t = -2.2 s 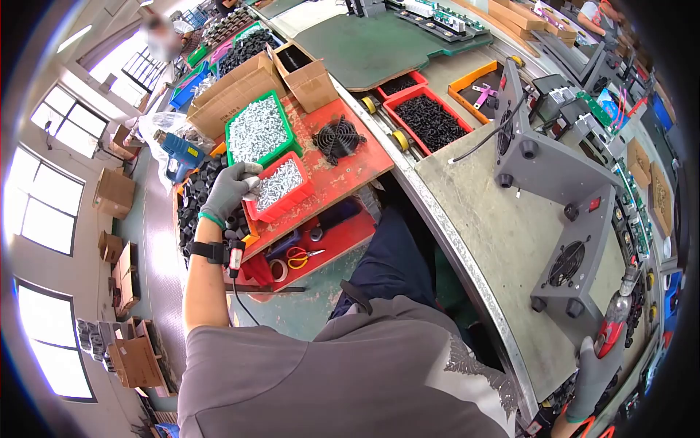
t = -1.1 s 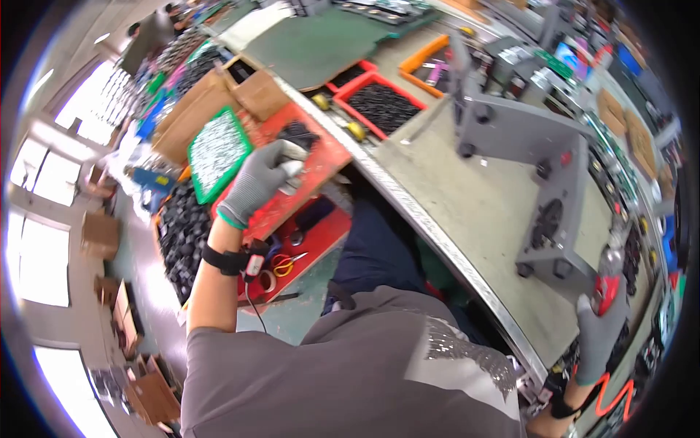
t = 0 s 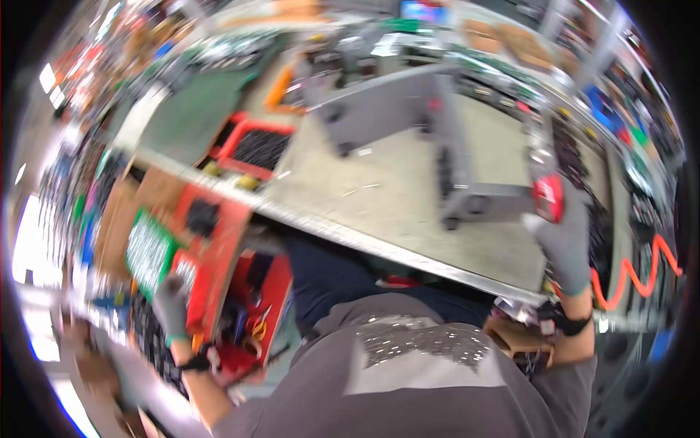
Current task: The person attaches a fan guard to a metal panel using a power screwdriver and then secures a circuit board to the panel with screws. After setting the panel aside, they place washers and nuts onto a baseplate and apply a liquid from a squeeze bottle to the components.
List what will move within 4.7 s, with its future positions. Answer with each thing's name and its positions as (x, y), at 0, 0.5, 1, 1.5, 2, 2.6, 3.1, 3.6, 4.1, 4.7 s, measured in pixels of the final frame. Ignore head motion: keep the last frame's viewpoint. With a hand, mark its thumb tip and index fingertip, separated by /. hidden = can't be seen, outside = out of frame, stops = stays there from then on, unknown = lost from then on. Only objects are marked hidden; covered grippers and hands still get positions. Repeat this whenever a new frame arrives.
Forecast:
red pneumatic screwdriver: (545, 184) (523, 236) (539, 237) (555, 223) (573, 221) (589, 286) (562, 300) (543, 302) (540, 295) (538, 298)
green circuit board with heatsink: hidden (524, 93) (524, 93) (524, 93) (524, 93) (537, 98) (548, 108) (512, 165) (512, 166) (520, 170)
left hand: (183, 290)/(180, 280) (271, 145)/(277, 130) (549, 120)/(541, 114) (567, 115)/(560, 107) (589, 118)/(583, 111) (526, 104)/(531, 84) (563, 121)/(554, 106) (527, 180)/(518, 159) (529, 184)/(517, 159) (536, 186)/(526, 166)
right hand: (531, 221)/(543, 181) (518, 292)/(518, 264) (529, 289)/(529, 257) (547, 268)/(542, 241) (575, 268)/(555, 247) (580, 311)/(578, 296) (552, 331)/(553, 315) (532, 332)/(526, 323) (529, 326)/(521, 318) (526, 330)/(521, 318)

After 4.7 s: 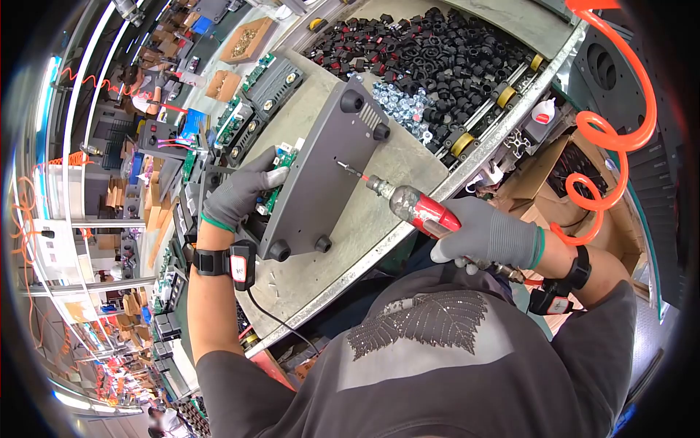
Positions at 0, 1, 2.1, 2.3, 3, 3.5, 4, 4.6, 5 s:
red pneumatic screwdriver: (420, 210) (408, 197) (351, 282) (354, 279) (359, 279) (354, 287) (360, 286) (409, 261) (397, 262)
left hand: (289, 172)/(291, 150) (286, 169)/(283, 147) (277, 292)/(273, 286) (273, 287)/(271, 282) (260, 285)/(257, 281) (277, 281)/(282, 272) (287, 284)/(287, 271) (220, 251)/(215, 236) (273, 192)/(271, 177)
right hand: (435, 256)/(437, 237) (420, 244)/(432, 228) (388, 311)/(382, 292) (392, 308)/(385, 288) (397, 309)/(390, 286) (391, 312)/(384, 293) (391, 313)/(385, 292) (427, 305)/(423, 275) (416, 301)/(418, 279)

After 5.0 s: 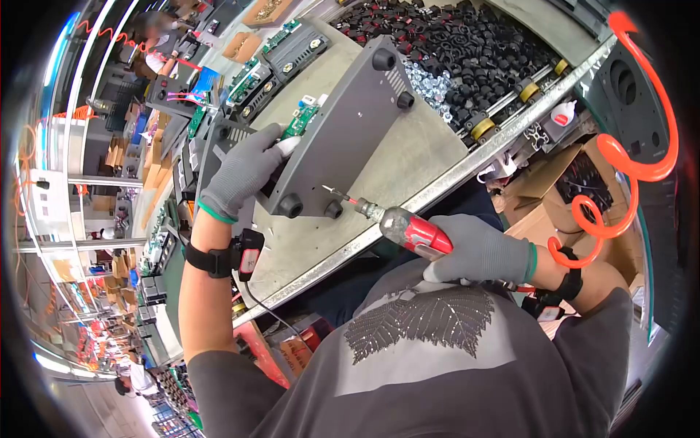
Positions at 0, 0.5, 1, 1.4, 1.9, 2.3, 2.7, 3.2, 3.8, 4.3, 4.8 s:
red pneumatic screwdriver: (411, 231) (402, 235) (397, 235) (386, 240) (415, 235) (412, 230) (334, 247) (313, 253) (307, 254) (305, 255) (315, 252)
gray metal chassis panel with fan: (339, 137) (339, 137) (339, 137) (339, 139) (339, 122) (343, 109) stops
green circuit board with heatsink: (302, 120) (301, 121) (302, 121) (303, 121) (301, 104) (297, 88) stops
left hand: (287, 146)/(286, 132) (285, 148)/(285, 137) (283, 147)/(287, 135) (283, 143)/(286, 134) (290, 124)/(286, 120) (256, 200)/(251, 183) (271, 260)/(263, 246) (245, 250)/(243, 239) (240, 246)/(247, 236) (236, 246)/(241, 232) (244, 245)/(247, 236)
right hand: (428, 275)/(431, 253) (419, 279)/(423, 262) (412, 281)/(418, 262) (400, 285)/(403, 270) (431, 286)/(426, 262) (433, 273)/(429, 250) (364, 282)/(361, 260) (336, 283)/(339, 259) (332, 280)/(329, 257) (330, 283)/(330, 261) (341, 280)/(333, 256)

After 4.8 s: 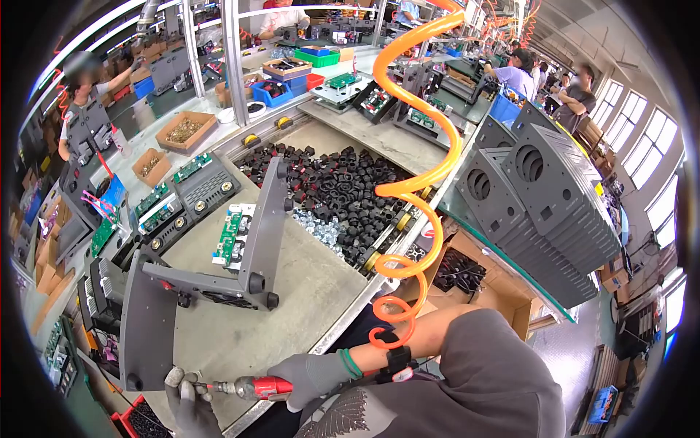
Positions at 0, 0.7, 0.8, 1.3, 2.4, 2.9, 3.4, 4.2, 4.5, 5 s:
red pneumatic screwdriver: (260, 387) (268, 376) (266, 369) (278, 357) (242, 288) (252, 239) (263, 244) (232, 336) (229, 357) (223, 355)
gray metal chassis panel with fan: (254, 250) (254, 250) (254, 250) (254, 250) (240, 289) (244, 265) stops
gray metal chassis panel with fan: (148, 328) (148, 328) (148, 328) (146, 331) (160, 358) stops
green circuit board with heatsink: (160, 214) (160, 214) (160, 214) (160, 214) (160, 214) (160, 214) (169, 205) (120, 358) (129, 363) (127, 366)
left hand: (188, 386)/(188, 377) (187, 373)/(182, 357) (164, 376)/(152, 363) (136, 365)/(117, 344) (154, 401)/(134, 380) (92, 298)/(88, 276) (166, 223)/(164, 194) (124, 354)/(111, 335) (130, 359)/(119, 340) (131, 359)/(122, 339)
right hand: (295, 404)/(276, 387) (294, 401)/(278, 381) (292, 397)/(275, 375) (304, 386)/(292, 365) (265, 335)/(244, 296) (268, 279)/(260, 247) (277, 275)/(257, 233) (263, 370)/(243, 347) (255, 382)/(252, 371) (250, 382)/(244, 366)

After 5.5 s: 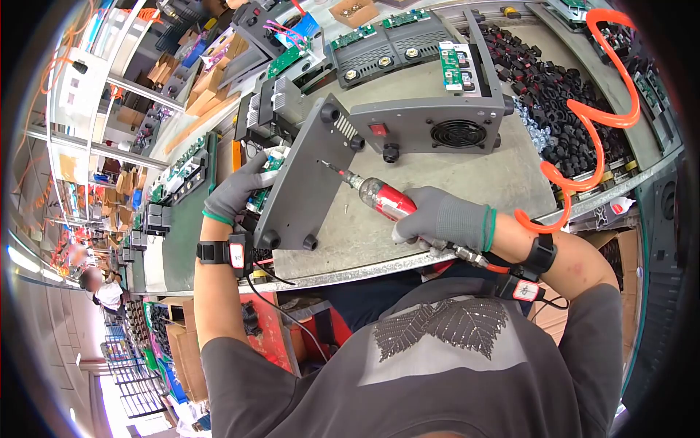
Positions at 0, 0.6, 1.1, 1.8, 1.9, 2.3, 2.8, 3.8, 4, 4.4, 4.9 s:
red pneumatic screwdriver: (385, 199) (384, 200) (378, 192) (437, 220) (441, 218) (428, 233) (408, 244) (408, 247) (413, 253) (408, 240) (390, 236)
left hand: (277, 174)/(279, 154) (280, 173)/(280, 152) (279, 173)/(279, 152) (350, 217)/(348, 197) (351, 212)/(352, 198) (337, 205)/(332, 186) (340, 220)/(335, 201) (312, 210)/(315, 181) (311, 211)/(317, 180) (315, 209)/(315, 186) (281, 194)/(283, 178)
right hand: (398, 239)/(400, 219) (399, 241)/(403, 223) (394, 230)/(402, 213) (453, 255)/(452, 239) (457, 261)/(454, 242) (450, 281)/(440, 250) (436, 288)/(427, 259) (425, 296)/(413, 263) (422, 296)/(408, 263) (416, 287)/(406, 254) (420, 280)/(404, 243)

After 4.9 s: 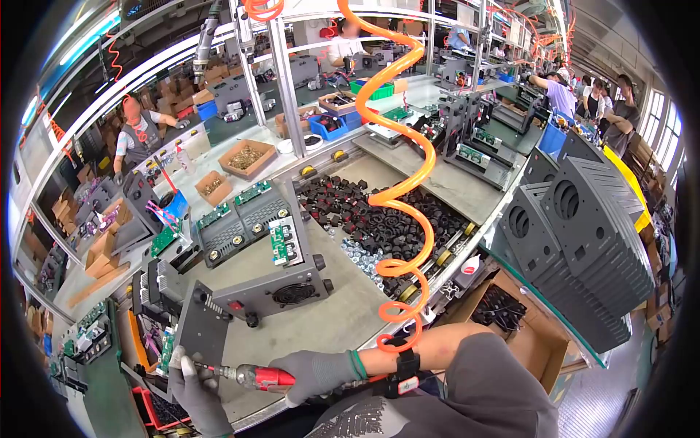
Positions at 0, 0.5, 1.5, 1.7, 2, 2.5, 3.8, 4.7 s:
red pneumatic screwdriver: (261, 378) (253, 380) (248, 396) stops
left hand: (179, 359)/(177, 348) (157, 363)/(152, 360) (159, 363)/(159, 359) stops
right hand: (293, 401)/(275, 381) (285, 404)/(274, 389) (283, 419)/(272, 405) (283, 420)/(274, 408) (283, 420)/(273, 407) (282, 419)/(273, 407) (273, 422)/(269, 407) (276, 419)/(274, 404)

